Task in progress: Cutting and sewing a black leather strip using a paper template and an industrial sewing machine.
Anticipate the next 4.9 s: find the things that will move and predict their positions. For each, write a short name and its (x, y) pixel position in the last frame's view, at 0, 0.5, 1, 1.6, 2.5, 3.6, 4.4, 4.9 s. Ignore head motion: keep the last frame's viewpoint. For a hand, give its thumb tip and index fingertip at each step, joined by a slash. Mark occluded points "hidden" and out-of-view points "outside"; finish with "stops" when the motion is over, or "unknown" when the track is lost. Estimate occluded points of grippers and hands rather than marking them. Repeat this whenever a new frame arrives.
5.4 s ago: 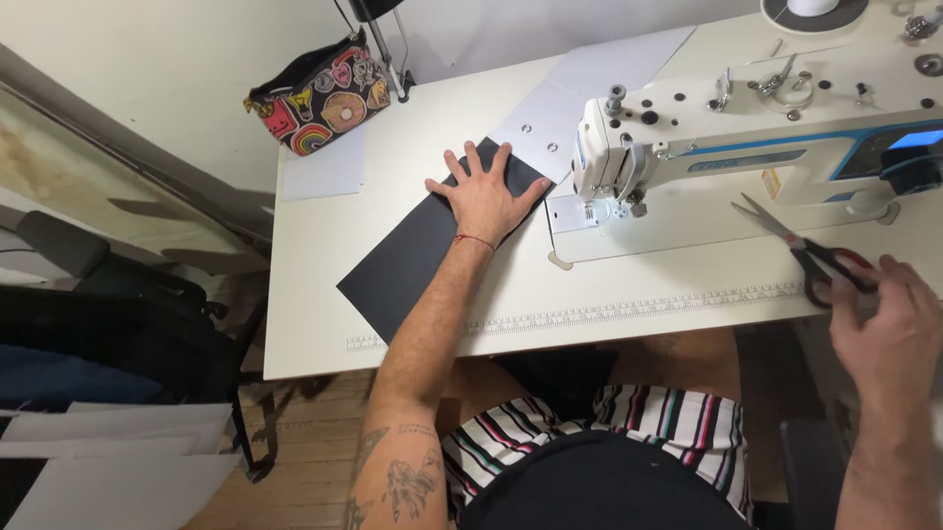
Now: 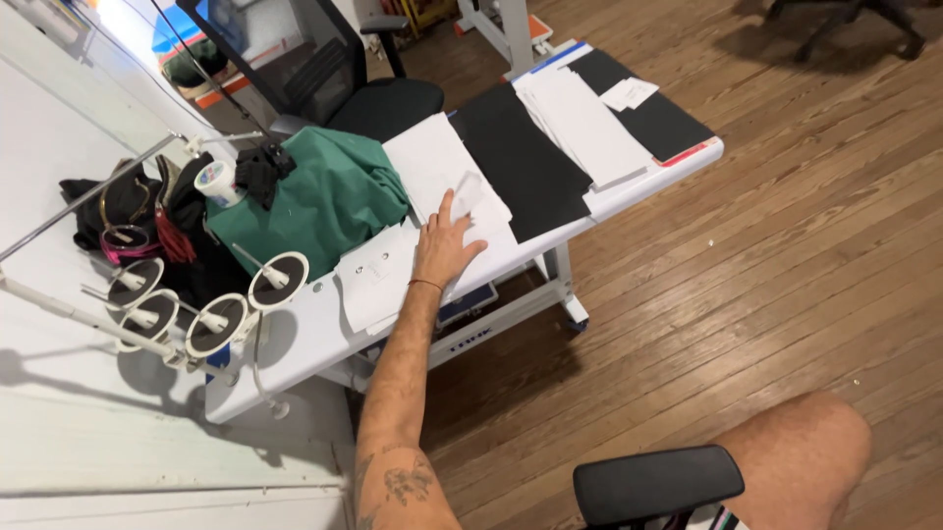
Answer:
plain white rectangular panel: (445, 174) (446, 175) (627, 275) outside outside hidden hidden outside
left hand: (485, 246)/(469, 226) (466, 212)/(459, 211) (673, 262)/(649, 238) outside outside unknown

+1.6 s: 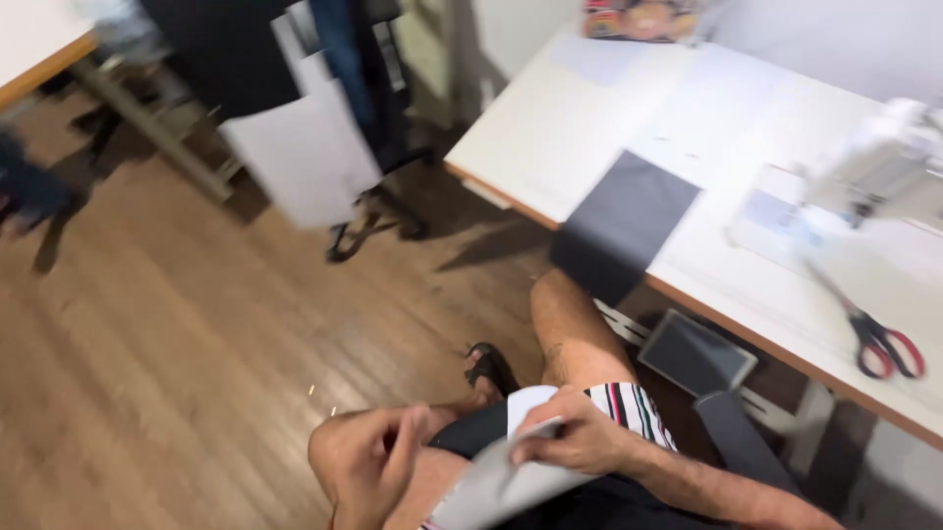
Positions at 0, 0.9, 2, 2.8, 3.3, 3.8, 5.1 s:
black and white leather strip with eyelets: (648, 184) (602, 272) outside (716, 368) (606, 412) (693, 401) (691, 368)
plain white rectangular panel: (504, 471) outside outside (739, 438) (699, 487) (693, 470) (672, 434)
left hand: (426, 411)/(421, 432) (434, 329)/(435, 309) outside/(766, 410) (665, 384)/(639, 407) (618, 405)/(624, 400) (616, 412)/(623, 403) (571, 355)/(592, 352)
right hand: (509, 465)/(511, 465) (782, 512)/(777, 524) (735, 397)/(717, 379) (757, 377)/(793, 357) (747, 367)/(732, 395) (753, 369)/(733, 384) (716, 376)/(714, 378)

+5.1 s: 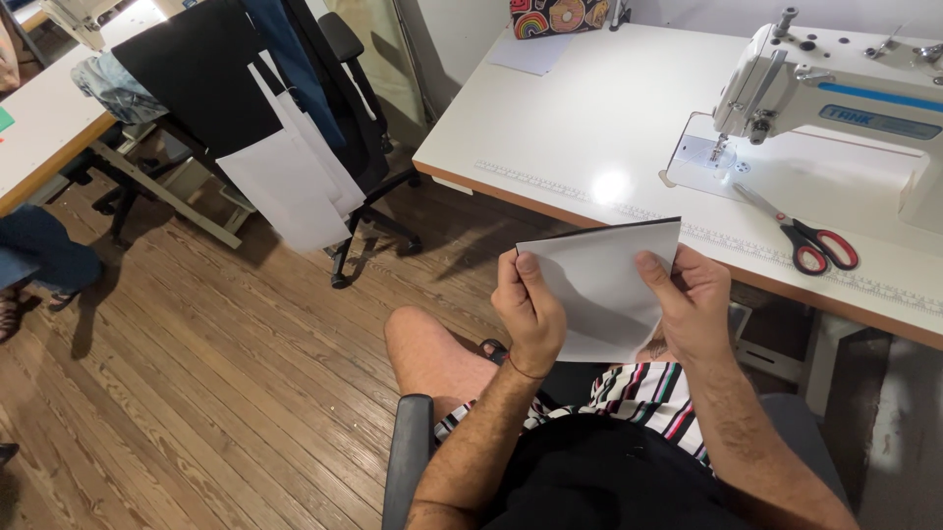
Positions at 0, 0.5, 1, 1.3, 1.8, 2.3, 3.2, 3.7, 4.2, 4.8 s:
red and black scissors: (799, 234) (799, 234) (799, 234) (799, 234) (799, 234) (799, 234) (799, 234) (799, 234) (799, 234) (775, 223)
black and white leather strip with eyelets: (597, 230) (578, 201) (656, 138) (393, 190) (414, 130) (470, 146) (466, 135) (465, 129) (468, 139) (468, 139)
plain white rectangular panel: (597, 291) (618, 277) (658, 248) (605, 150) (575, 187) (589, 194) (591, 182) (593, 177) stops
left hand: (521, 261)/(541, 259) (543, 274)/(552, 276) (560, 275)/(559, 271) (519, 128)/(520, 123) (573, 139)/(563, 138) (589, 145)/(575, 148) (601, 133)/(576, 143) (602, 130)/(579, 140) (597, 139)/(590, 116) (666, 207)/(675, 177)
right hand: (638, 251)/(639, 256) (673, 241)/(670, 237) (732, 211)/(757, 269) (702, 177)/(705, 181) (642, 218)/(638, 227) (680, 221)/(682, 228) (652, 235)/(668, 215) (653, 230)/(670, 205) (647, 225)/(668, 203) (777, 203)/(767, 204)

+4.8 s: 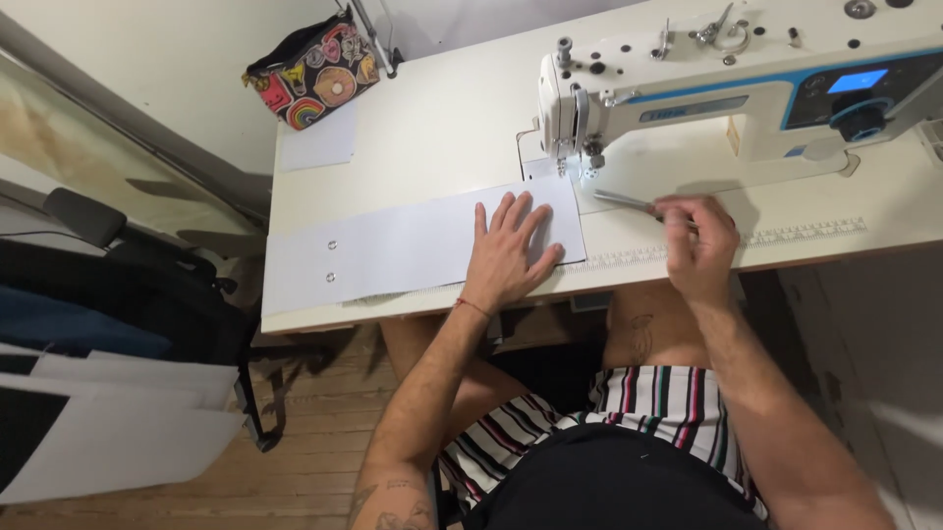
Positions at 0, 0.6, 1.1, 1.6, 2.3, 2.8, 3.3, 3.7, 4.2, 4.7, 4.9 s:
red and black scissors: (660, 211) (676, 200) (684, 212) stops
black and white leather strip with eyelets: (317, 268) (317, 268) (312, 267) (313, 266) (315, 258) (315, 254) (315, 237) (315, 231) (313, 220) (313, 211) (313, 208)
plain white rectangular panel: (457, 238) (457, 238) (456, 240) (455, 236) (453, 233) (453, 224) (449, 210) (448, 203) (446, 191) (446, 183) (446, 180)
left hand: (558, 246)/(548, 208) (567, 256)/(558, 211) (567, 257)/(556, 211) (569, 249)/(557, 202) (564, 251)/(554, 204) (563, 236)/(551, 190) (558, 222)/(547, 177) (556, 212)/(546, 167) (552, 198)/(542, 155) (551, 186)/(539, 144) (550, 183)/(538, 141)
right hand: (662, 210)/(650, 208) (670, 204)/(664, 191) (769, 183)/(794, 158) (777, 188)/(801, 162) (712, 210)/(731, 196) (557, 289)/(569, 247) (555, 276)/(566, 233) (552, 266)/(564, 222) (550, 252)/(562, 204) (552, 245)/(563, 193) (653, 190)/(675, 165)

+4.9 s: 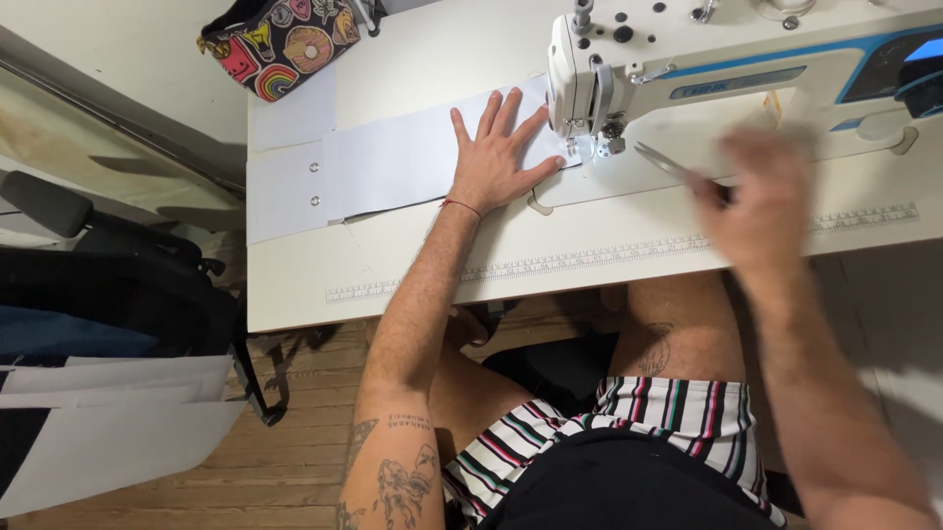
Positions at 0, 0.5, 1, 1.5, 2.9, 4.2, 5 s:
red and black scissors: (700, 183) (700, 183) (700, 183) (700, 183) (700, 183) (552, 211) (527, 199)
black and white leather strip with eyelets: (295, 188) (304, 171) (312, 168) (308, 177) (291, 291) (289, 286) (282, 282)
plain white rectangular panel: (442, 153) (440, 144) (443, 142) (444, 144) (433, 178) (435, 195) (423, 198)
left hand: (560, 160)/(546, 109) (559, 149)/(544, 99) (562, 147)/(547, 96) (562, 151)/(547, 96) (533, 129)/(482, 101) (445, 121)/(429, 117) (434, 120)/(423, 112)
right hand: (683, 171)/(711, 143) (792, 190)/(846, 145) (809, 183)/(857, 142) (829, 179)/(844, 156) (775, 214)/(788, 217) (561, 187)/(536, 248) (532, 191)/(510, 236)

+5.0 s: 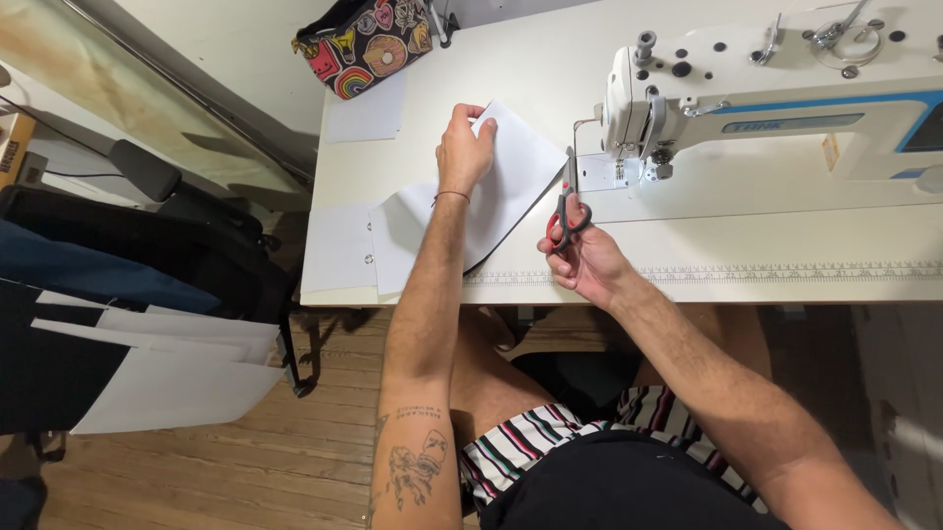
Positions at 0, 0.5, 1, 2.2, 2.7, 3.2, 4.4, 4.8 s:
red and black scissors: (570, 203) (760, 262) hidden hidden hidden hidden (937, 241) (937, 241)
black and white leather strip with eyelets: (345, 247) (329, 269) (329, 269) hidden (425, 242) (415, 277) (490, 230) (481, 232)
plain white rectangular panel: (471, 194) (485, 194) (486, 200) hidden hidden (760, 249) (780, 242) (771, 230)
left hand: (491, 122)/(482, 114) (437, 223)/(408, 217) (410, 254)/(406, 258) unknown
right hand: (576, 196)/(550, 236) (763, 304)/(761, 288) (773, 263)/(798, 214) (542, 252)/(546, 248) unknown

